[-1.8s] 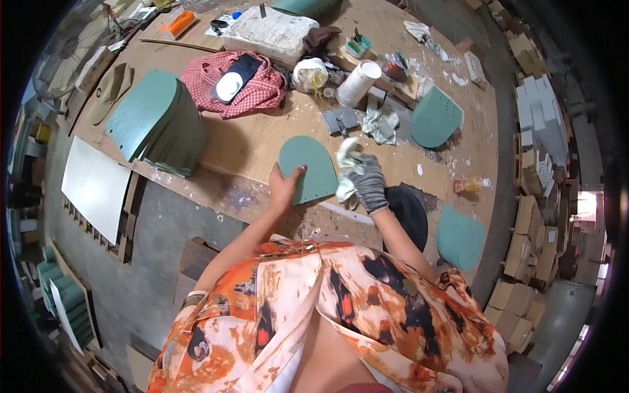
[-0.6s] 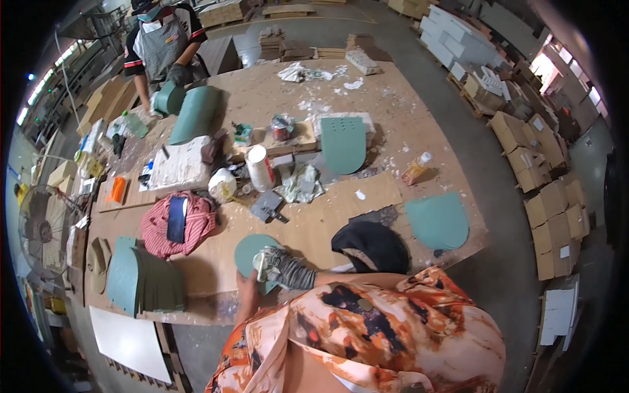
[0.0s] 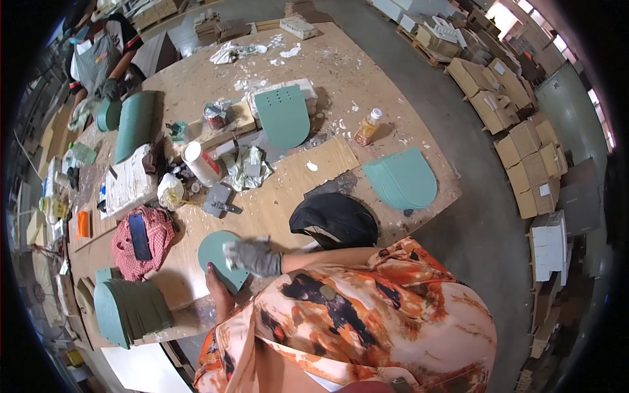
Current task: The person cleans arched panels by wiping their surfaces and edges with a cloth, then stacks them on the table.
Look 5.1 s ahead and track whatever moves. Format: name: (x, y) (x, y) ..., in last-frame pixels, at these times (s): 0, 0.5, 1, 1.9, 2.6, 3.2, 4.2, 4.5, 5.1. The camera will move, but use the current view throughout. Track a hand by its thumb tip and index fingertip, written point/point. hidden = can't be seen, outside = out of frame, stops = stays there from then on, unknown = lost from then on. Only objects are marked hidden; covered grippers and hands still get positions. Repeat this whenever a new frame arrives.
green arched panel: (222, 259) (231, 259) (230, 260) (234, 252) (229, 252) (228, 254) (196, 232) (200, 221) (202, 223)
white wiping cloth: (234, 254) (340, 96) (369, 103) (385, 109) (367, 111) (412, 110) (344, 93) (214, 198) (217, 190)
small bottle of amber liquid: (369, 127) (366, 129) (363, 131) (353, 117) (341, 136) (389, 95) (335, 146) stops
left hand: (211, 270)/(218, 266) (211, 269)/(218, 265) (210, 268)/(218, 265) (213, 263)/(220, 262) (210, 262)/(217, 263) (211, 262)/(217, 264) (203, 250)/(201, 239) (218, 242)/(219, 227) (210, 250)/(207, 244)
right hand: (239, 268)/(230, 259) (340, 98)/(337, 89) (367, 104)/(367, 100) (382, 97)/(381, 95) (363, 107)/(369, 96) (402, 112)/(405, 98) (347, 91)/(349, 79) (227, 205)/(215, 181) (228, 201)/(207, 191)

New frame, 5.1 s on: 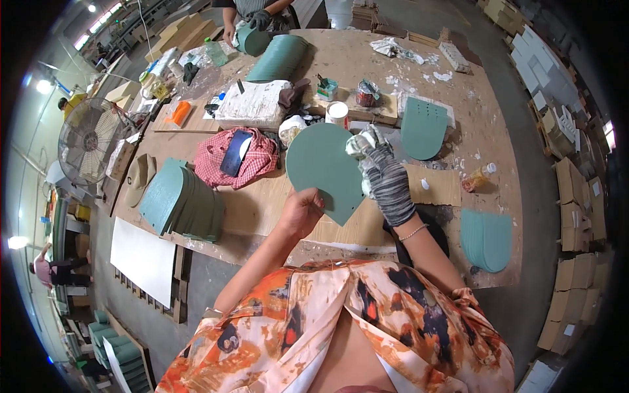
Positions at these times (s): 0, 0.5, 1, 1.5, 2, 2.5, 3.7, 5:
green arched panel: (328, 171) (326, 168) (339, 183) (335, 158) (324, 161) (338, 175) (356, 161) (337, 182)
white wiping cloth: (362, 152) (402, 148) (406, 143) (313, 171) (348, 178) (389, 180) (319, 167) (421, 152)
left hand: (319, 198)/(320, 191) (311, 194)/(314, 184) (308, 194)/(321, 182) (277, 152)/(326, 147) (280, 148)/(312, 141) (289, 152)/(326, 150) (287, 161)/(339, 157) (324, 201)/(329, 186)
right hand: (365, 167)/(353, 147) (404, 148)/(405, 128) (410, 140)/(409, 127) (321, 191)/(310, 170) (363, 194)/(346, 175) (385, 189)/(384, 170) (327, 187)/(317, 159) (427, 172)/(426, 145)

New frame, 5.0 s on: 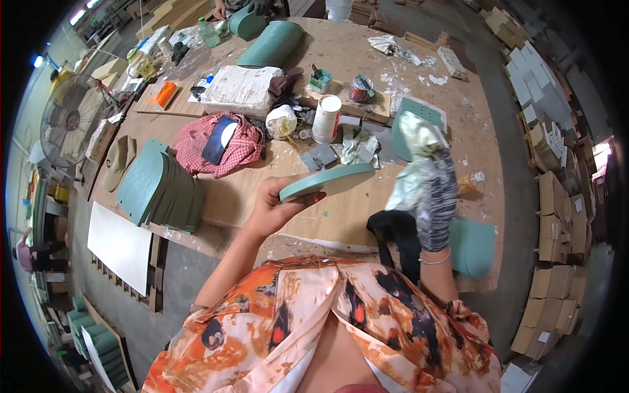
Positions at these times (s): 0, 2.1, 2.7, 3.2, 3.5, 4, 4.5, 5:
green arched panel: (326, 182) (257, 213) (297, 207) (299, 212) (303, 211) (304, 215) (301, 211) (306, 207)
white wiping cloth: (416, 157) (478, 157) (474, 172) (502, 195) (497, 205) (512, 194) (494, 188) (488, 180)
small bottle of amber liquid: (469, 185) (469, 185) (459, 191) (485, 178) (523, 201) (488, 183) (472, 184) (466, 195)
left hand: (311, 201)/(318, 186) (238, 214)/(236, 208) (279, 214)/(278, 205) (283, 222)/(282, 215) (291, 219)/(289, 210) (290, 226)/(298, 209) (293, 222)/(295, 214) (302, 221)/(301, 211)
right hand: (420, 178)/(421, 150) (480, 159)/(487, 152) (474, 172)/(477, 172) (504, 183)/(503, 177) (494, 199)/(496, 189) (517, 185)/(518, 182) (500, 180)/(498, 182) (488, 172)/(492, 173)

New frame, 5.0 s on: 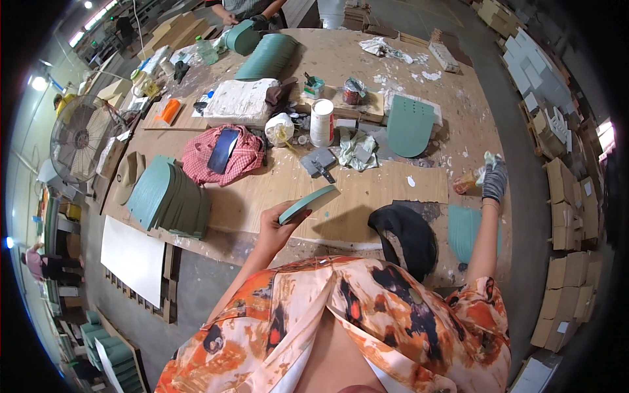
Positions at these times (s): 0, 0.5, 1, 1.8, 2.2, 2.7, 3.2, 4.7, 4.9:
green arched panel: (309, 203) (294, 205) (289, 195) (291, 206) (283, 193) (290, 213) (288, 220) (319, 195) (320, 186)
white wiping cloth: (488, 165) (299, 185) (306, 179) (337, 180) (290, 195) (314, 189) (303, 205) (359, 159) (381, 150)
left hand: (305, 217)/(304, 208) (299, 215)/(300, 204) (290, 213)/(288, 200) (288, 219)/(288, 207) (298, 214)/(294, 203) (282, 231)/(283, 223) (279, 235)/(282, 228) (311, 211)/(302, 202) (306, 205)/(298, 195)
right hand: (488, 157)/(492, 157) (305, 194)/(303, 178) (314, 174)/(309, 166) (343, 176)/(336, 172) (291, 195)/(288, 183) (319, 182)/(313, 181) (310, 198)/(306, 198) (368, 162)/(368, 150) (389, 144)/(388, 136)

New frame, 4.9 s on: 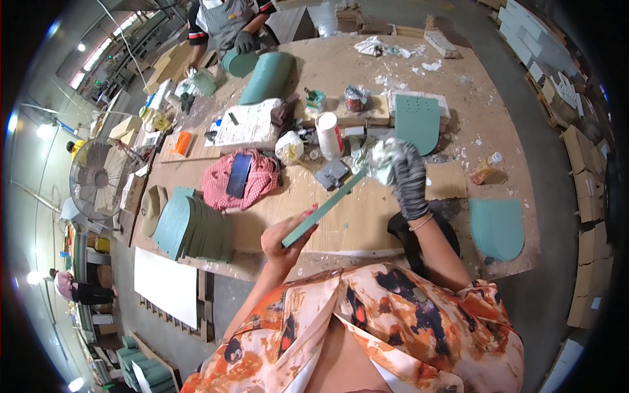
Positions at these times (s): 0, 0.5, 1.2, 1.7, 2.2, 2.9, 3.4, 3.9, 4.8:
green arched panel: (324, 208) (315, 227) (327, 210) (303, 221) (321, 219) (318, 221) (297, 198) (308, 190) (321, 187)
white wiping cloth: (382, 161) (332, 197) (369, 175) (298, 197) (359, 174) (343, 187) (398, 156) (345, 165) (297, 208)
left hand: (313, 228)/(304, 219) (318, 236)/(312, 225) (309, 226)/(308, 216) (314, 224)/(315, 211) (315, 233)/(313, 215) (311, 235)/(306, 221) (259, 200)/(268, 192) (259, 206)/(274, 193) (272, 192)/(313, 185)
right hand: (389, 154)/(387, 146) (339, 195)/(333, 183) (378, 173)/(374, 166) (317, 189)/(305, 176) (367, 176)/(366, 167) (348, 187)/(345, 174) (415, 152)/(407, 140) (350, 162)/(344, 148) (309, 237)/(288, 210)

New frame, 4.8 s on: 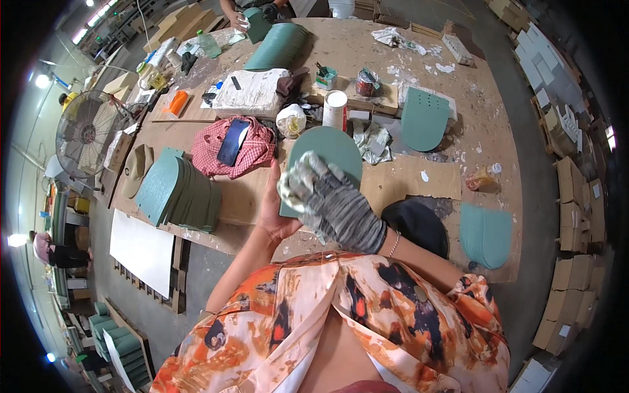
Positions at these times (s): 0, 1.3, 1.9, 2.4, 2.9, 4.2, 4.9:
green arched panel: (326, 165) (306, 163) (331, 189) (321, 194) (313, 125) (156, 191) (162, 174)
white wiping cloth: (299, 183) (403, 148) (378, 165) (332, 179) (322, 204) (355, 206) (370, 198)
left hand: (274, 162)/(318, 161) (273, 186)/(283, 174) (304, 215)/(309, 204) (312, 202)/(319, 184) (279, 151)/(284, 138) (137, 175)/(140, 176) (175, 184)/(162, 151)
right hand: (307, 215)/(289, 184) (402, 140)/(390, 134) (380, 188)/(371, 171) (341, 191)/(338, 163) (330, 206)/(324, 194) (361, 196)/(347, 194) (380, 180)/(361, 179)

